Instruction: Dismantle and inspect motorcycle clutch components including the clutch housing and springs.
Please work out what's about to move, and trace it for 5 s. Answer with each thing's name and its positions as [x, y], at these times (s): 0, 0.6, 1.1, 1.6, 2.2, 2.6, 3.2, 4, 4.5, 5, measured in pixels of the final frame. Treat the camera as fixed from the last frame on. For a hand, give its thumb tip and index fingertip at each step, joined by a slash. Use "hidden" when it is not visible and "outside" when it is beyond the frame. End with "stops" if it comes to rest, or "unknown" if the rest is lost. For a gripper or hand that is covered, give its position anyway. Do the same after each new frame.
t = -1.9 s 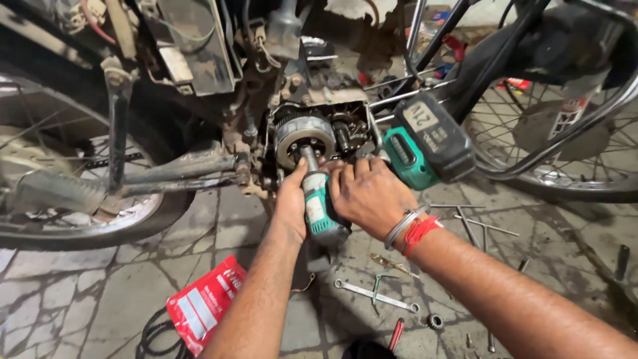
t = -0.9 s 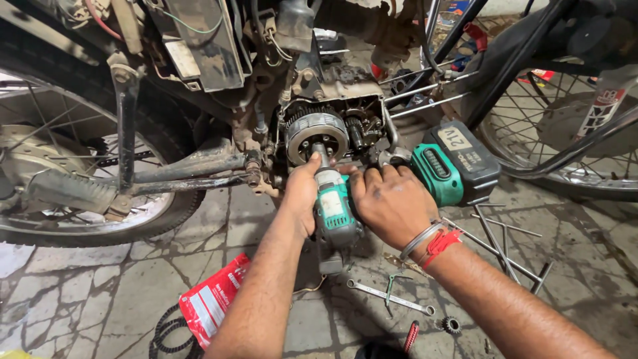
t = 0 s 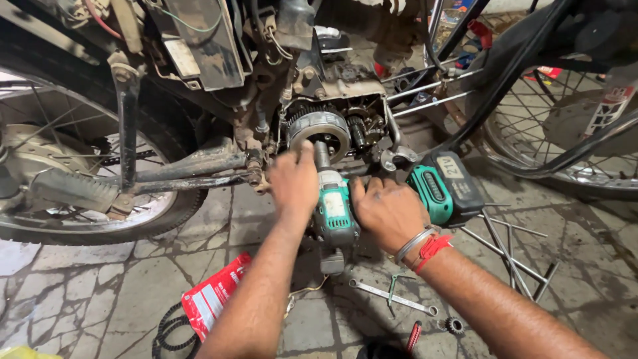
teal cordless impact wrench: [374, 202] [372, 202] [372, 202] [372, 202] [373, 202] [372, 201] [373, 203] [381, 210] [372, 213] [380, 255]
forked metal clutch holding tool: [398, 158] [398, 158] [398, 158] [398, 158] [398, 158] [398, 158] [398, 158] [398, 158] [398, 158] [419, 187]
left hand: [309, 147]/[312, 154] [292, 153]/[312, 113] [292, 154]/[301, 121] [292, 158]/[300, 125] [289, 156]/[300, 124] [289, 158]/[302, 123] [288, 156]/[303, 136] [414, 148]/[409, 148] [423, 126]/[435, 126] [436, 162]/[447, 162]
right hand: [371, 202]/[363, 178] [368, 203]/[364, 182] [368, 203]/[362, 182] [368, 202]/[363, 181] [369, 199]/[364, 180] [368, 204]/[365, 185] [368, 206]/[364, 185] [369, 208]/[372, 199] [367, 210]/[368, 185] [374, 250]/[371, 219]

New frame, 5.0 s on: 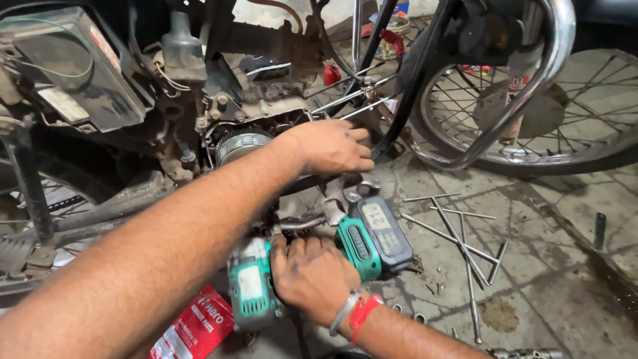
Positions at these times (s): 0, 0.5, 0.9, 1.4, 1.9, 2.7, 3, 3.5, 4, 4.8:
teal cordless impact wrench: [299, 271] [321, 332] [334, 340] [330, 339] [350, 286] [332, 253] [335, 249] [334, 245] stops
forked metal clutch holding tool: [361, 187] [398, 205] [429, 210] [191, 177] [257, 189] [256, 177] [250, 181] [248, 182] stops
steel socket: hidden hidden hidden [244, 303] [273, 231] [260, 205] [264, 200] stops
left hand: [349, 167]/[359, 166] [377, 203]/[384, 197] [418, 226]/[413, 215] [179, 199]/[193, 225] [243, 225]/[232, 233] [247, 203]/[234, 211] [245, 203]/[228, 212] [247, 203]/[231, 206] [251, 200]/[238, 204] [237, 209]/[223, 211]
right hand: [293, 268]/[287, 236] [310, 331]/[304, 297] [311, 355]/[302, 318] [316, 344]/[303, 314] [340, 291]/[326, 253] [326, 260]/[312, 225] [329, 255]/[315, 221] stops

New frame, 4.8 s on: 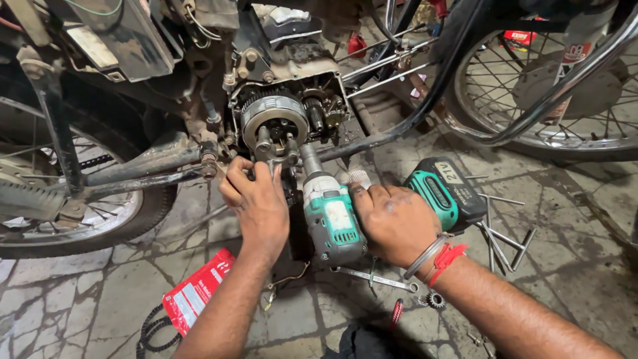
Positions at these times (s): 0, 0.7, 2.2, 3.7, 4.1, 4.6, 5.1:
teal cordless impact wrench: [377, 212] [367, 208] [346, 190] [347, 188] [348, 187] [350, 184] [351, 181]
steel socket: [310, 160] [303, 158] [283, 144] stops
left hand: [279, 171]/[265, 172] [282, 159]/[263, 161] [276, 178]/[267, 159] [279, 177]/[268, 158] [273, 179]/[268, 158] [282, 177]/[273, 156] [302, 172]/[275, 152]
right hand: [373, 230]/[360, 185] [362, 218]/[351, 182] [339, 196]/[331, 169] [339, 192]/[333, 167] [342, 191]/[338, 173] [342, 185]/[337, 167] [343, 183]/[337, 162]

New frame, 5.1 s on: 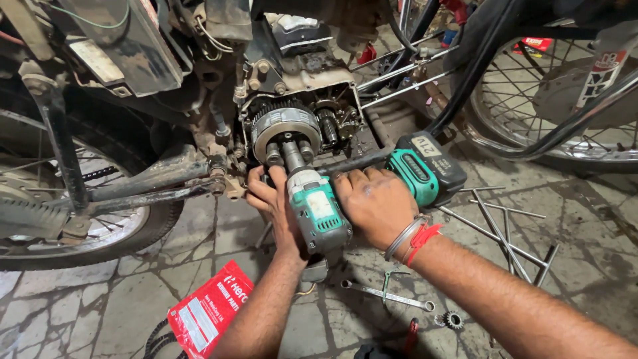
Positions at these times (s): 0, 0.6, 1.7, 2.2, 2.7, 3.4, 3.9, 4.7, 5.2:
teal cordless impact wrench: [361, 197] [358, 195] [348, 203] [348, 198] [350, 197] [346, 210] stops
left hand: [309, 188]/[282, 168] [307, 187]/[283, 172] [300, 182]/[274, 169] [311, 188]/[281, 169] [308, 187]/[283, 170] [304, 193]/[289, 172] [295, 189]/[281, 169] stops
right hand: [352, 200]/[346, 178] [348, 198]/[340, 176] [341, 202]/[335, 176] [341, 199]/[335, 177] [344, 201]/[340, 182] [342, 219]/[331, 179] [348, 230]/[339, 183] [347, 213]/[340, 188] [348, 214]/[340, 185]

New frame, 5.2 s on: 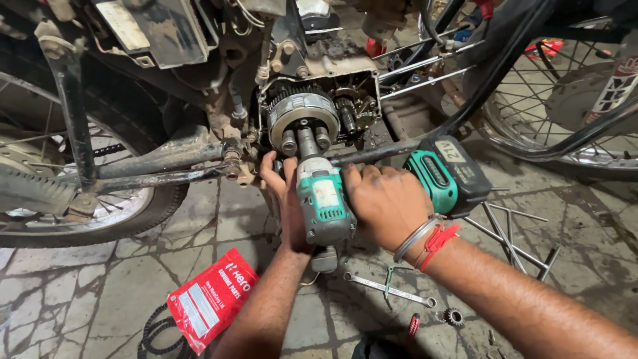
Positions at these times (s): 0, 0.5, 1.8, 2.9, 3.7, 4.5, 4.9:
teal cordless impact wrench: [371, 193] [373, 193] [407, 240] [371, 317] [370, 308] stops
steel socket: [307, 143] [308, 143] [325, 175] [342, 245] [461, 273] [309, 143] [308, 142]
left hand: [306, 171]/[295, 153] [312, 174]/[305, 156] [294, 199]/[279, 196] [322, 176]/[344, 196] [317, 138]/[299, 158] [302, 142]/[310, 161] [307, 146]/[311, 161]
right hand: [365, 201]/[358, 171] [366, 203]/[362, 172] [402, 246]/[390, 209] [346, 319]/[350, 309] [451, 274]/[449, 254] [321, 158]/[325, 145] [328, 163]/[324, 150]

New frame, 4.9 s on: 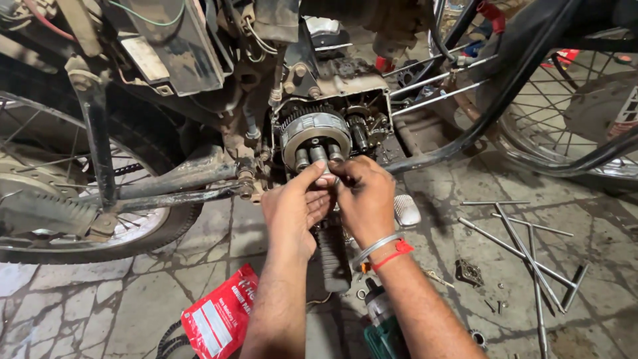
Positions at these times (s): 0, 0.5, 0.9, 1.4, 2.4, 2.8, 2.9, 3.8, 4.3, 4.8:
teal cordless impact wrench: [382, 324] [382, 324] [382, 324] [382, 324] [382, 324] [402, 340] [402, 334] [412, 238] [395, 226] [385, 212]
right hand: [340, 180]/[335, 167] [343, 182]/[336, 170] [344, 184]/[339, 173] [338, 181]/[335, 171] outside/[454, 328] outside/[379, 329] [371, 350]/[380, 330] [401, 247]/[387, 212] [384, 246]/[373, 198] [377, 216]/[370, 195]

